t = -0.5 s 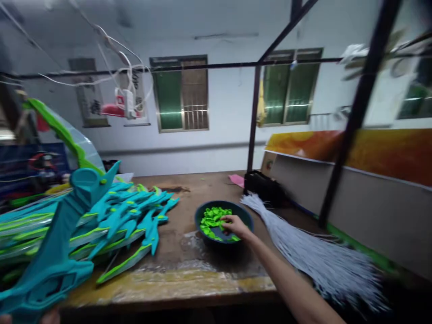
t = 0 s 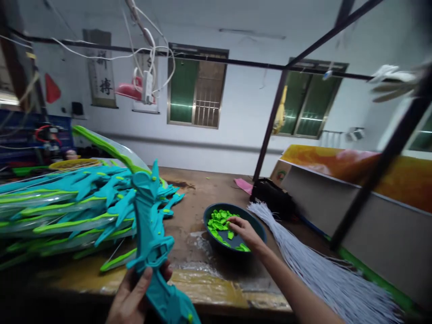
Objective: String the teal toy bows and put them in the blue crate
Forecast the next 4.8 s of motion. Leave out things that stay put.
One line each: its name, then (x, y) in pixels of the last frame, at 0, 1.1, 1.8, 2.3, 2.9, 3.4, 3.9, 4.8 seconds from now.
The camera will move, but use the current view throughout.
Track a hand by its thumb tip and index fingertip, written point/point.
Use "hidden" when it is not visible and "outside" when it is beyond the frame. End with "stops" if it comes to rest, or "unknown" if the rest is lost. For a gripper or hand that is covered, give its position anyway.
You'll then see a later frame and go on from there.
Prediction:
teal and green toy bow: (153, 254) (130, 306) (90, 282) (65, 266) (102, 286) (106, 322) outside hidden
small green plastic insert: hidden hidden hidden hidden (133, 273) (111, 316) outside hidden
left hand: (151, 268)/(152, 257) (129, 317)/(135, 289) unknown
right hand: (223, 220)/(224, 223) (131, 313)/(139, 277) (196, 238)/(196, 241) (218, 230)/(222, 232) (130, 272)/(133, 273) (100, 311)/(107, 313) outside/(98, 293) (222, 304)/(226, 310)

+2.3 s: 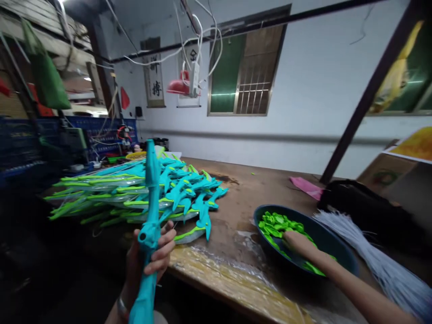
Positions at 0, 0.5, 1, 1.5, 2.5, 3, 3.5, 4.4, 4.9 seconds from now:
teal and green toy bow: (149, 238) (174, 263) (182, 299) outside hidden hidden outside outside outside
small green plastic insert: hidden (206, 268) (191, 302) (189, 322) hidden hidden outside outside hidden
left hand: (146, 232)/(169, 224) (181, 247)/(185, 258) (181, 280)/(192, 300) (180, 300)/outside unknown
right hand: (275, 236)/(281, 240) (207, 269)/(206, 268) (186, 298)/(186, 296) (186, 316)/(180, 276) outside outside outside outside outside

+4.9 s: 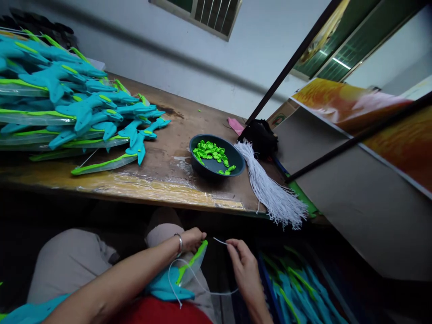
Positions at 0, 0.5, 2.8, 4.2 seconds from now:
teal and green toy bow: (146, 284) (173, 279) (56, 303) outside
white bowstring: (205, 290) (206, 278) (48, 267) hidden
right hand: (230, 242)/(227, 246) (222, 237)/(217, 241) unknown

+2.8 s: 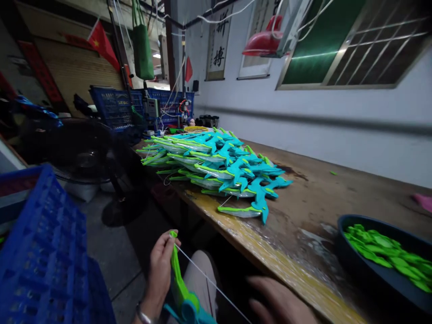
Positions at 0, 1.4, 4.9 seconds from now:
teal and green toy bow: (196, 315) (162, 304) (188, 294)
white bowstring: (211, 282) (150, 292) (204, 300)
left hand: (173, 236)/(175, 238) (135, 282)/(141, 273) (196, 271)/(195, 285)

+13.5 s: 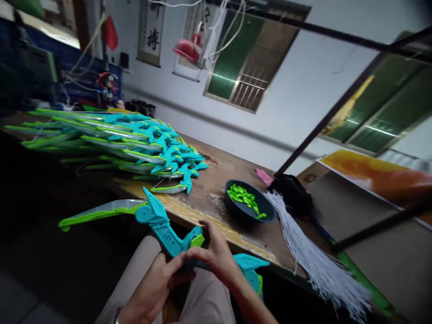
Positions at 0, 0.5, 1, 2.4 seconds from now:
teal and green toy bow: (190, 247) (180, 244) (180, 239) (184, 230)
small green plastic insert: (197, 241) (189, 237) (185, 235) (190, 232)
left hand: (186, 249)/(192, 246) (178, 249)/(179, 243) (180, 242)/(183, 238) (184, 236)/(185, 226)
right hand: (184, 251)/(196, 226) (184, 244)/(187, 231) (185, 243)/(188, 242) (192, 232)/(195, 214)

